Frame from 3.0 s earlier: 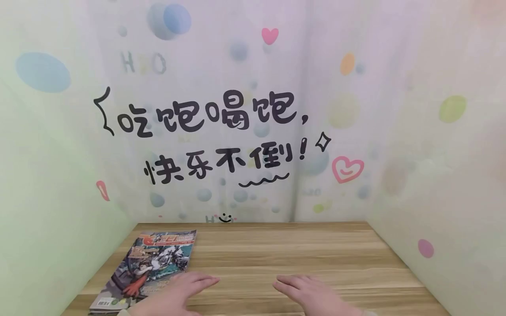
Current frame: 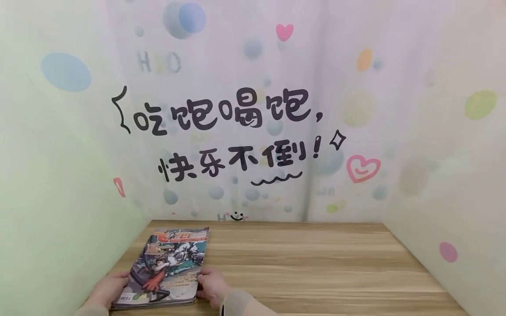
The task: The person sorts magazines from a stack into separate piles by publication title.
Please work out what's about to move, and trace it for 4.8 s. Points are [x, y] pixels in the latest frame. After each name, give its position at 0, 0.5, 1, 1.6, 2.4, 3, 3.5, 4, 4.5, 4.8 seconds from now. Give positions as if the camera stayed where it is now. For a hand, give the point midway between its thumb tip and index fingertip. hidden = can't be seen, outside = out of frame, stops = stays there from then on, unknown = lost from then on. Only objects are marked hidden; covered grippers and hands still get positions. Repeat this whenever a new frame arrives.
comic magazine with orange title: [166, 264] [176, 265] [196, 264] [220, 266] [250, 266] [262, 269] [268, 270] [274, 272] stops
right hand: [195, 274] [207, 272] [229, 269] [253, 270] [286, 274] [299, 279] [306, 282] [312, 285] [311, 287] [308, 287]

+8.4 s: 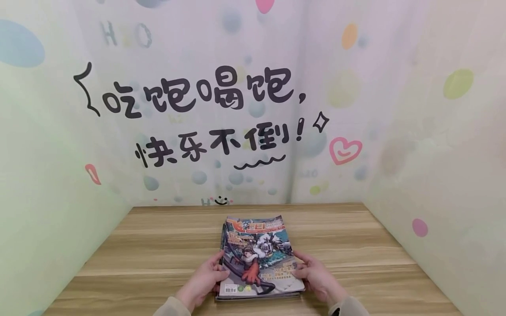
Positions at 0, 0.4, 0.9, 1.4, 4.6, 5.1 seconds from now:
comic magazine with orange title: [259, 252] [255, 250] [244, 247] [224, 241] [175, 243] [174, 243]
left hand: [227, 262] [223, 260] [211, 257] [190, 253] unknown
right hand: [291, 261] [289, 258] [277, 255] [256, 248] [199, 252] [201, 249]

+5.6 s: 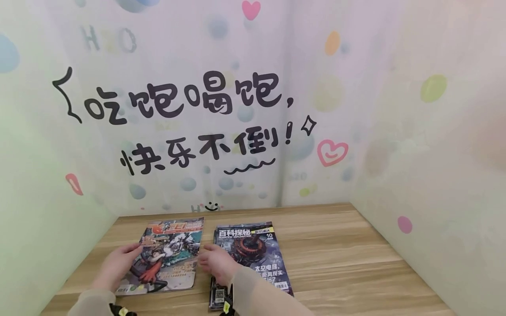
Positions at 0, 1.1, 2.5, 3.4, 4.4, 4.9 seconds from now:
left hand: [144, 242] [206, 244] [216, 263] [215, 271] stops
right hand: [201, 251] [239, 239] [279, 256] [278, 263] stops

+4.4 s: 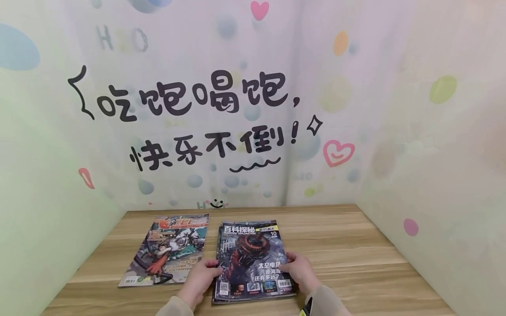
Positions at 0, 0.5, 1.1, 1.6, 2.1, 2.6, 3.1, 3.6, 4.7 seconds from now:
dark blue science magazine: [253, 257] [253, 257] [254, 257] [254, 256] [257, 256] [257, 258] [256, 257] [256, 257] [273, 251]
left hand: [219, 265] [219, 264] [221, 266] [224, 265] [224, 263] [224, 265] [224, 265] [224, 265] [242, 257]
right hand: [282, 261] [282, 261] [282, 261] [284, 259] [284, 259] [286, 256] [286, 260] [286, 260] [303, 253]

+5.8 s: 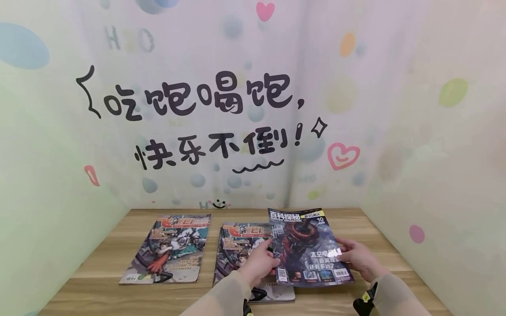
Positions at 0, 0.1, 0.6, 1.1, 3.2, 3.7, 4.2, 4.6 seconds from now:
dark blue science magazine: [307, 245] [309, 245] [318, 244] [322, 244] [325, 246] stops
left hand: [275, 249] [277, 249] [288, 248] [292, 247] [313, 256] [305, 250] [284, 244] [264, 242]
right hand: [336, 249] [338, 249] [348, 248] [351, 248] unknown

